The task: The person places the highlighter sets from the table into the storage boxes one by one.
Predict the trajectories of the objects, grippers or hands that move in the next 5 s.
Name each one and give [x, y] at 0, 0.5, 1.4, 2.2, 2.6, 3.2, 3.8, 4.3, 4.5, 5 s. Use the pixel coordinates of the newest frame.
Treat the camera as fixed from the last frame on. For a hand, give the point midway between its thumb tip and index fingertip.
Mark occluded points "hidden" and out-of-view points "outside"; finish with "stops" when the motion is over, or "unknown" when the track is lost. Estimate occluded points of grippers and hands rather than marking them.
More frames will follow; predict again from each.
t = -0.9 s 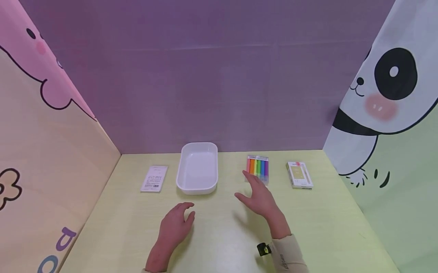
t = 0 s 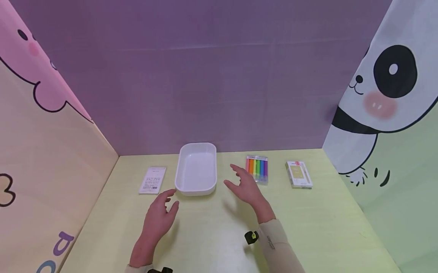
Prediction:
left hand: [172, 195] [170, 191] [161, 191] [149, 187] [148, 186] [146, 185] [144, 182] [147, 179] stops
right hand: [221, 172] [219, 169] [216, 164] [210, 164] stops

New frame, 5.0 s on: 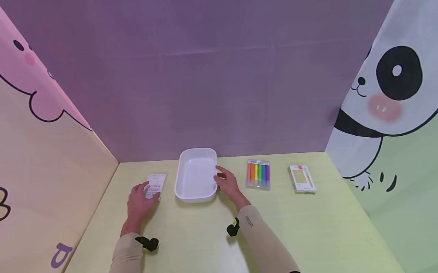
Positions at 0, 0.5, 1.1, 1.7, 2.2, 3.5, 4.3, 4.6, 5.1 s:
white flat highlighter box with printed text and barcode: [154, 187] [154, 187] [153, 187] [154, 187] [154, 187] [153, 179] [162, 170] [167, 169] [172, 170]
left hand: [149, 186] [151, 189] [152, 189] [152, 189] [152, 189] [152, 183] [160, 175] [165, 173] [170, 173]

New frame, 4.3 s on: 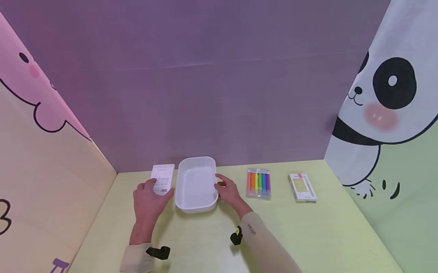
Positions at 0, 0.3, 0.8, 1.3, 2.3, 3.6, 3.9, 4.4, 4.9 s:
white flat highlighter box with printed text and barcode: [162, 179] [166, 178] [172, 178] [179, 179] [188, 180] [193, 178] [198, 191] stops
left hand: [159, 184] [165, 181] [170, 182] [177, 183] [185, 182] [190, 181] [187, 176] [179, 180] [172, 181]

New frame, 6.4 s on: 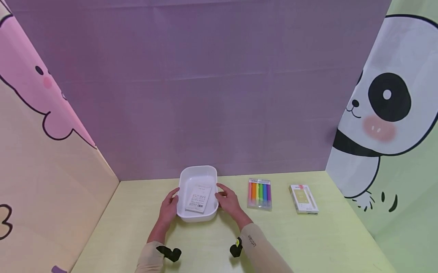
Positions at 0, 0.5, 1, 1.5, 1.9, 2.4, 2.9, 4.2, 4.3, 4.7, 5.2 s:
right hand: [210, 187] [211, 187] [211, 188] [219, 189] [227, 190] [234, 190] [242, 192] [247, 192] stops

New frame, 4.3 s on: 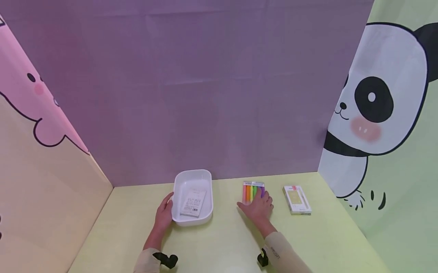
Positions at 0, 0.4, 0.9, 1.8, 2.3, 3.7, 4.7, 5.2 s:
clear pack of rainbow highlighters: [254, 196] [254, 196] [254, 196] [254, 196] [255, 196] [252, 192] [244, 185] [242, 183]
right hand: [242, 193] [243, 195] [242, 197] [244, 197] [244, 196] [243, 193] [236, 185] [234, 183]

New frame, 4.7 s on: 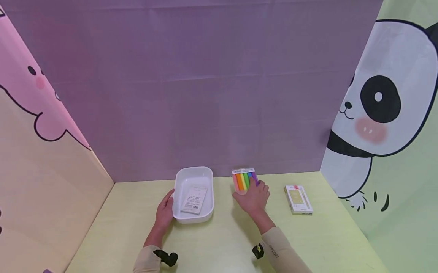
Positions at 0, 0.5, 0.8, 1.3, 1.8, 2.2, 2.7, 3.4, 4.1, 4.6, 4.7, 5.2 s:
clear pack of rainbow highlighters: [246, 184] [243, 181] [239, 181] [235, 180] [229, 177] [224, 177] [219, 176] [209, 176] [200, 178] [197, 180] [197, 180] [193, 182]
right hand: [237, 183] [235, 182] [231, 182] [227, 181] [222, 179] [217, 178] [212, 178] [201, 178] [193, 180] [190, 182] [190, 182] [186, 185]

